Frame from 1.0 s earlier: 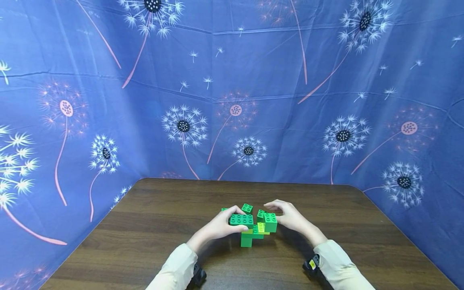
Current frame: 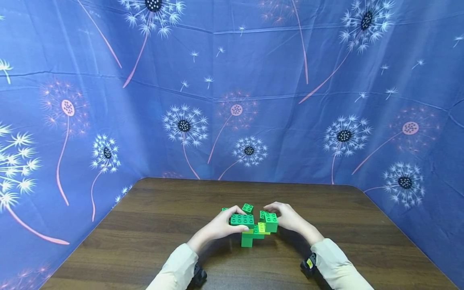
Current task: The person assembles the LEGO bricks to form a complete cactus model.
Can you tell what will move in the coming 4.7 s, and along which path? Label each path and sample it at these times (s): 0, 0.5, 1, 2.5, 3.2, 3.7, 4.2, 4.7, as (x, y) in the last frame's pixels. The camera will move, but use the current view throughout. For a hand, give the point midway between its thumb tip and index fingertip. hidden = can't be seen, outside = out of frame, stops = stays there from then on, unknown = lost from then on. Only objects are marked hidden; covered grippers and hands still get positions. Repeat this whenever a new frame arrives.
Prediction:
small green square brick: (262, 216) (263, 217) hidden (274, 211) (275, 207) (273, 204) (270, 201) (264, 202)
right hand: (270, 216) (270, 219) (274, 219) (279, 213) (279, 207) (276, 204) (273, 200) (267, 201)

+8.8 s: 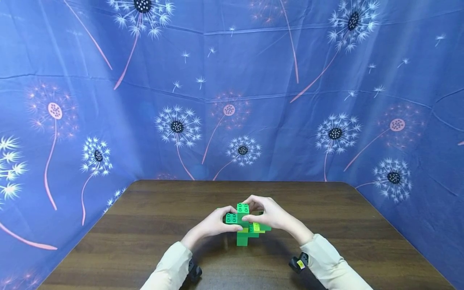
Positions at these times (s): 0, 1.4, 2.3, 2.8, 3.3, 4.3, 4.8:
right hand: (246, 214) (249, 213) (258, 203) (257, 201) (253, 202) (250, 207) (249, 209)

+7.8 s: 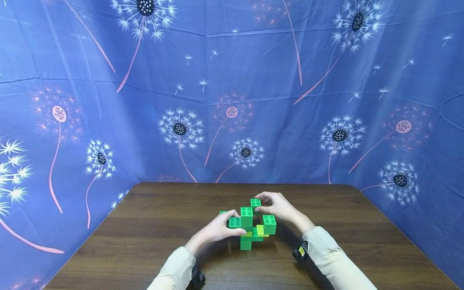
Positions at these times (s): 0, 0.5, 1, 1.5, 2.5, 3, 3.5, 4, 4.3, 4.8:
small green square brick: (255, 205) (255, 204) (255, 201) (254, 197) (249, 199) (247, 201) stops
right hand: (259, 206) (259, 203) (258, 200) (257, 196) (253, 196) (252, 200) (251, 201) stops

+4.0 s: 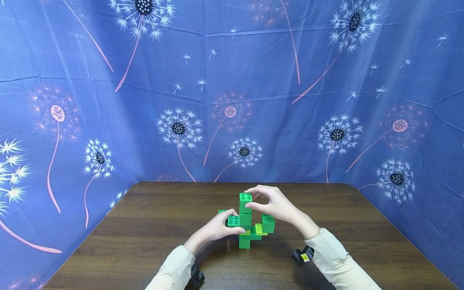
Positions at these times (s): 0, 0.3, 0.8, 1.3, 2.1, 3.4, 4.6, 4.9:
right hand: (250, 201) (249, 202) (249, 202) (249, 204) (249, 204) (247, 207) (248, 210) (249, 211)

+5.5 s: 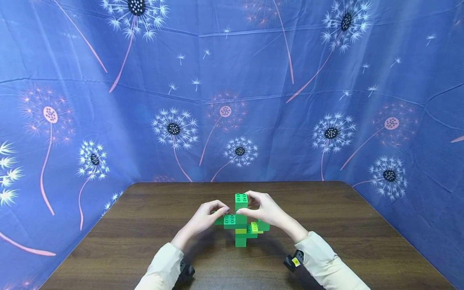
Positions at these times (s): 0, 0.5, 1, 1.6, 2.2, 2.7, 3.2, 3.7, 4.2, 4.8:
left hand: (232, 212) (228, 210) (225, 209) (222, 210) (221, 215) (221, 218) (222, 218) (220, 220) (218, 217) (219, 211)

